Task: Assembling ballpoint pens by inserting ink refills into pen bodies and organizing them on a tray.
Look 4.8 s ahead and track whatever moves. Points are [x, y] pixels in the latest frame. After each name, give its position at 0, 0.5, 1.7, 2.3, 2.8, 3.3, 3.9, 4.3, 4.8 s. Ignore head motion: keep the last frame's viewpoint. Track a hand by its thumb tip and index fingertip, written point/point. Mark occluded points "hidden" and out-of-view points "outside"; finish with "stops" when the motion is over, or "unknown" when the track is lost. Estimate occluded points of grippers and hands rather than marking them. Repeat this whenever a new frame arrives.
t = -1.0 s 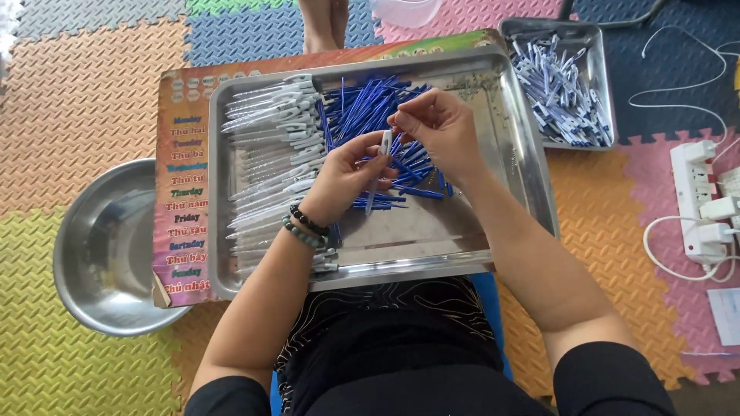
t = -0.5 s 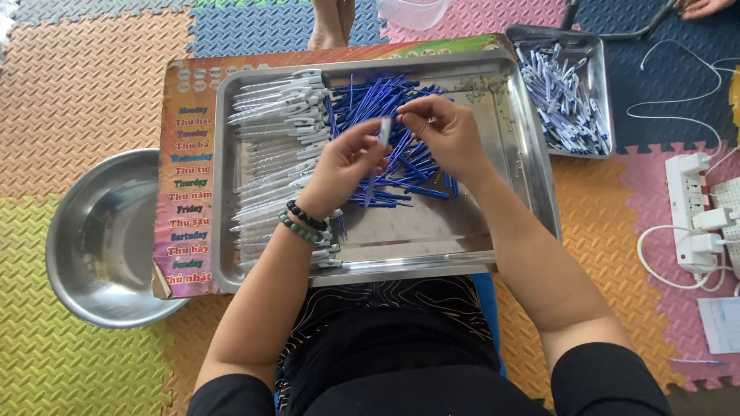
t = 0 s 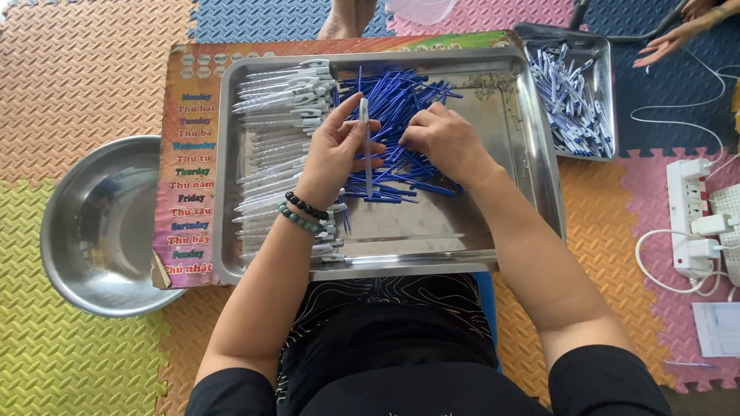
clear pen body with white clip: [367, 147] [389, 169] [387, 158] [395, 178] [396, 179] [396, 177] [396, 177] [395, 180] [388, 165]
short blue pen plunger: hidden hidden [414, 154] [428, 114] [420, 124] [419, 126] [414, 130] hidden hidden
left hand: [360, 123]/[357, 94] [393, 152]/[399, 124] [390, 139]/[387, 97] [402, 164]/[410, 139] [404, 166]/[414, 148] [399, 168]/[408, 144] [400, 164]/[407, 141] [400, 163]/[408, 143] [391, 145]/[396, 123]
right hand: [402, 140]/[406, 140] [449, 86]/[467, 56] [422, 157]/[419, 143] [434, 108]/[434, 86] [421, 121]/[429, 89] [424, 110]/[421, 106] [417, 120]/[413, 124] [414, 126]/[415, 131] [420, 124]/[425, 122]

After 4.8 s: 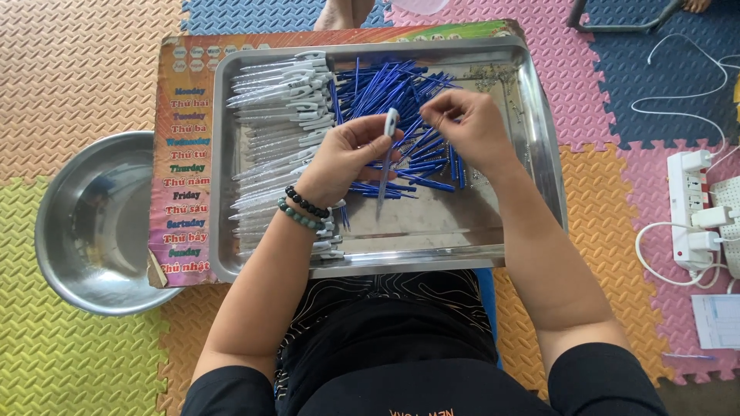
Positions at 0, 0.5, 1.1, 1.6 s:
clear pen body with white clip: [385, 159] [226, 76] [101, 210] hidden
left hand: [387, 138]/[392, 116] [238, 82]/[198, 37] [105, 215]/[99, 205] [261, 171]/[271, 159]
right hand: [417, 116]/[422, 114] [404, 164]/[403, 160] [404, 155]/[396, 146] [407, 146]/[399, 137]

